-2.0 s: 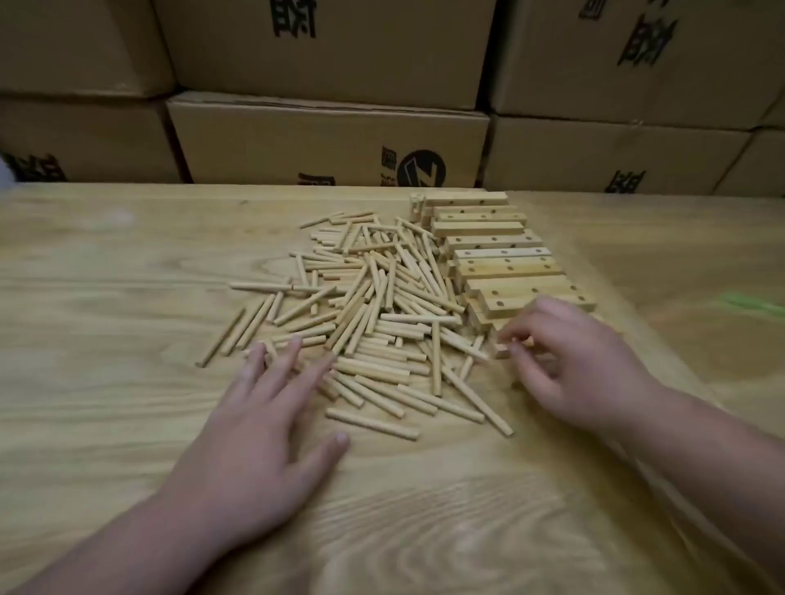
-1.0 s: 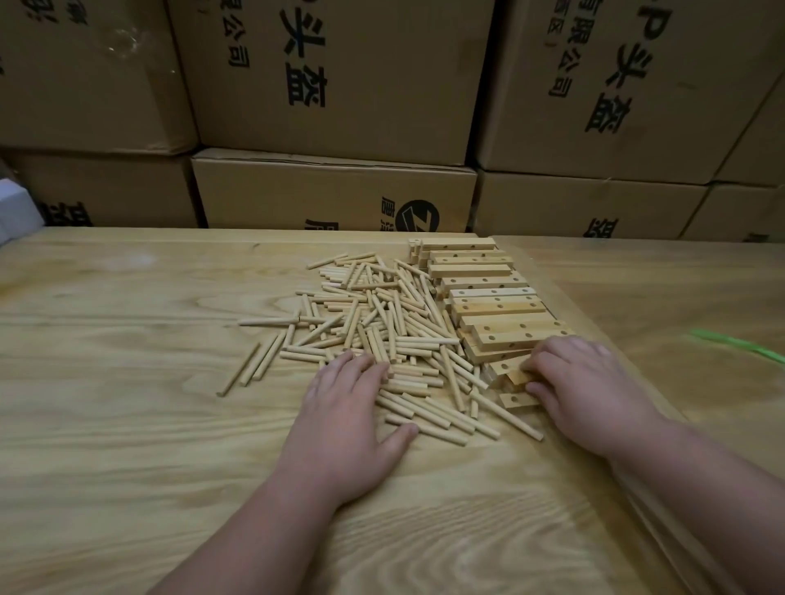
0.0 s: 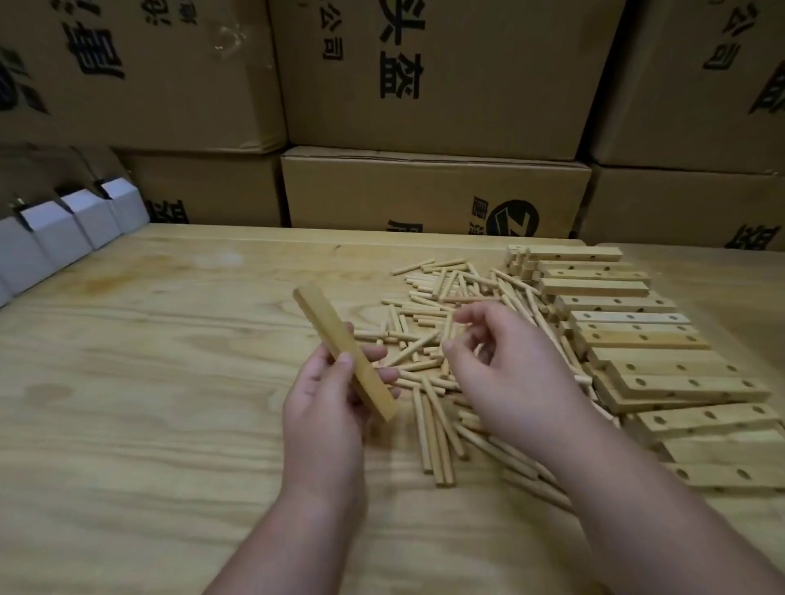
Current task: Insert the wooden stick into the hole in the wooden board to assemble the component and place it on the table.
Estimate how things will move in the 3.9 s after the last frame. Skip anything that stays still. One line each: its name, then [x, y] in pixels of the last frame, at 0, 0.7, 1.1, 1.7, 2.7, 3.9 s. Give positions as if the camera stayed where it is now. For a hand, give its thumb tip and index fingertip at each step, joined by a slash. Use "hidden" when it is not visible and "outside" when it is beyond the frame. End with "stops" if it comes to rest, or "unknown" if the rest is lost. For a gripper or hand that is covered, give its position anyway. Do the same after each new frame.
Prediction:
wooden board with holes: [346, 352] [380, 376] [385, 393] [396, 402] [403, 413] [382, 395]
wooden stick: hidden [445, 333] [441, 354] [464, 336] [470, 346] [405, 304]
left hand: [344, 356]/[360, 334] [375, 368]/[399, 340] [371, 354]/[401, 360] [396, 366]/[406, 361] [412, 364]/[413, 327] [361, 349]/[397, 342]
right hand: [444, 335]/[446, 325] [450, 349]/[460, 370] [435, 354]/[435, 347] [444, 347]/[454, 335] [453, 329]/[455, 347] [464, 362]/[473, 366]

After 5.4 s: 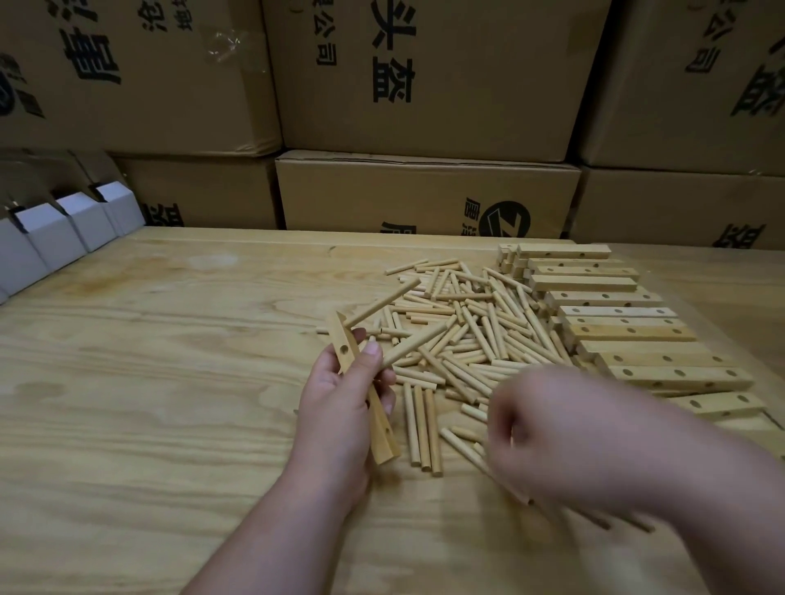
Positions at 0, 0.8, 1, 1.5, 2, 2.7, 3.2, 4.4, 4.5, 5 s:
wooden board with holes: hidden [384, 402] [388, 403] [359, 386] [354, 381] [360, 378] [350, 376] hidden hidden hidden
wooden stick: hidden [427, 323] [435, 325] [362, 294] [362, 293] [387, 295] [368, 287] hidden hidden hidden
wooden stick: hidden [427, 384] [428, 389] [389, 340] [386, 336] [406, 349] [391, 339] hidden hidden hidden
wooden stick: hidden hidden hidden hidden [457, 414] [424, 413] [421, 396] hidden hidden hidden

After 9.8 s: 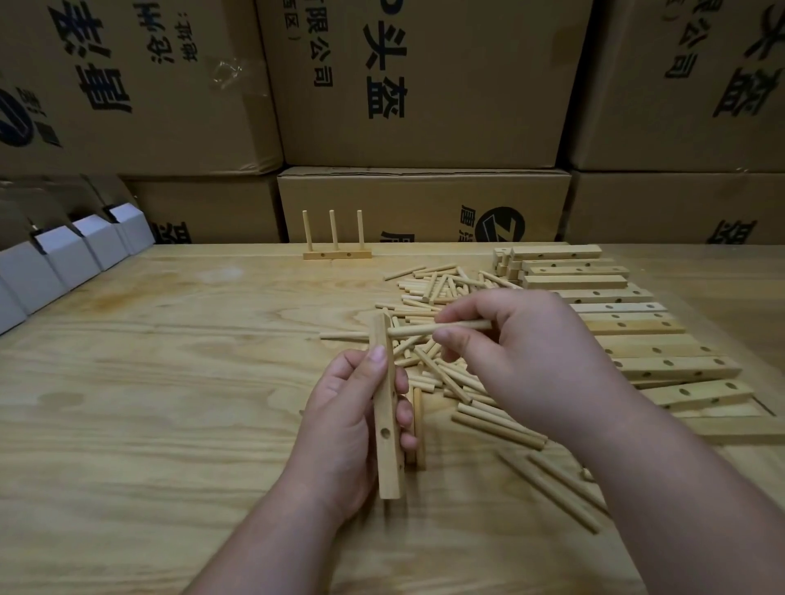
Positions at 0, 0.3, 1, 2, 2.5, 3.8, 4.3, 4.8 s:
wooden board with holes: [385, 406] [374, 427] [362, 445] [385, 456] [407, 442] [363, 390] [379, 396] [374, 393]
wooden stick: [439, 328] [432, 344] [425, 366] [448, 373] [459, 355] [387, 297] [422, 312] [422, 312]
wooden stick: [548, 491] [548, 491] [548, 491] [548, 491] [548, 491] [415, 352] [428, 381] [428, 383]
left hand: [394, 351]/[387, 367] [378, 359]/[386, 374] [372, 344]/[394, 392] [401, 364]/[430, 382] [413, 364]/[436, 345] [343, 351]/[383, 344] [366, 354]/[403, 358] [362, 351]/[389, 340]
right hand: [437, 328]/[435, 335] [418, 342]/[422, 350] [403, 359]/[403, 366] [416, 368]/[413, 375] [425, 350]/[429, 365] [440, 344]/[433, 338] [405, 384]/[415, 382] [394, 376]/[398, 394]

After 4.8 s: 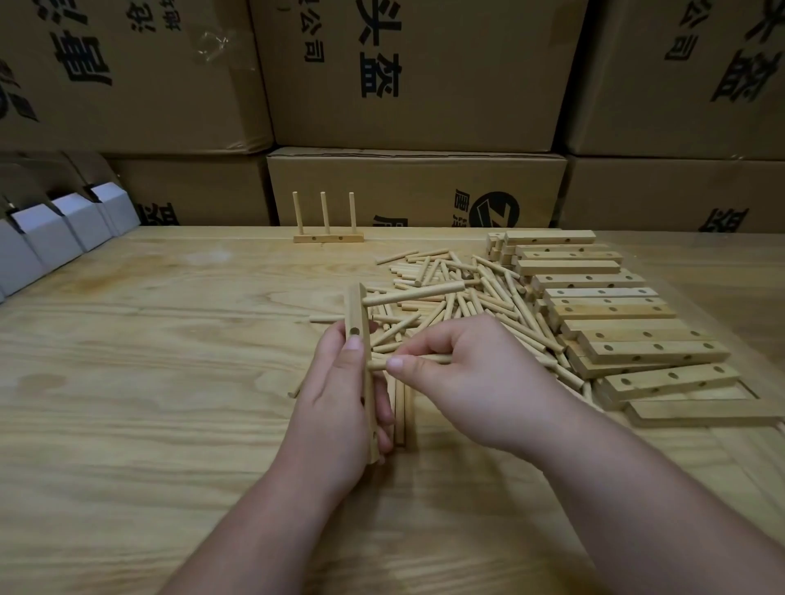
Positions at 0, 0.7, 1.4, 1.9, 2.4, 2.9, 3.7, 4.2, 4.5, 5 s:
wooden board with holes: [363, 374] [373, 377] [335, 366] [347, 368] [333, 366] [314, 364] [325, 370] [328, 345] [342, 334] [393, 257]
wooden stick: [413, 293] [420, 292] [352, 274] [371, 277] [332, 272] [315, 275] [341, 280] [307, 262] [297, 264] [363, 183]
wooden stick: [417, 361] [429, 360] [379, 334] [393, 335] [359, 321] [344, 320] [368, 340] [349, 295] [344, 280] [394, 204]
wooden stick: hidden hidden [578, 476] [469, 358] [391, 352] [385, 385] [396, 404] [397, 326] [401, 293] [441, 225]
left hand: [351, 332]/[379, 320] [358, 334]/[387, 326] [310, 337]/[346, 330] [318, 331]/[363, 326] [304, 331]/[342, 328] [282, 332]/[316, 325] [299, 340]/[330, 332] [304, 326]/[323, 314] [327, 320]/[343, 311] [393, 343]/[416, 346]
right hand: [383, 357]/[387, 375] [389, 351]/[397, 372] [512, 438]/[540, 426] [490, 330]/[488, 334] [423, 344]/[424, 340] [432, 379]/[427, 373] [365, 412]/[379, 415] [403, 318]/[421, 285] [388, 350]/[400, 346] [432, 278]/[439, 264]

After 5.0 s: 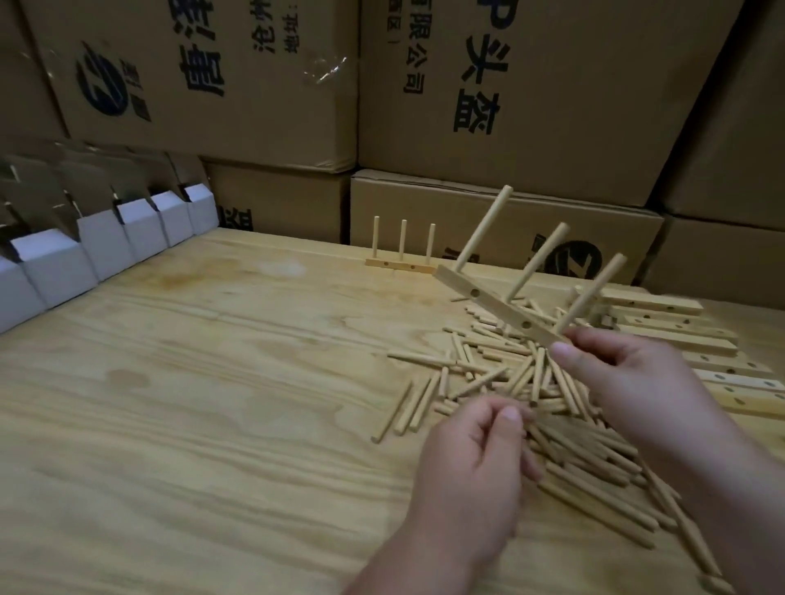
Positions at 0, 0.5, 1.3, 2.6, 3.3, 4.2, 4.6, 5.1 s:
wooden board with holes: [503, 309] hidden hidden hidden hidden [434, 275] stops
wooden stick: [483, 228] hidden hidden hidden hidden [410, 245] stops
wooden stick: [536, 261] hidden hidden hidden hidden [440, 250] stops
wooden stick: [590, 293] hidden hidden hidden hidden [468, 255] stops

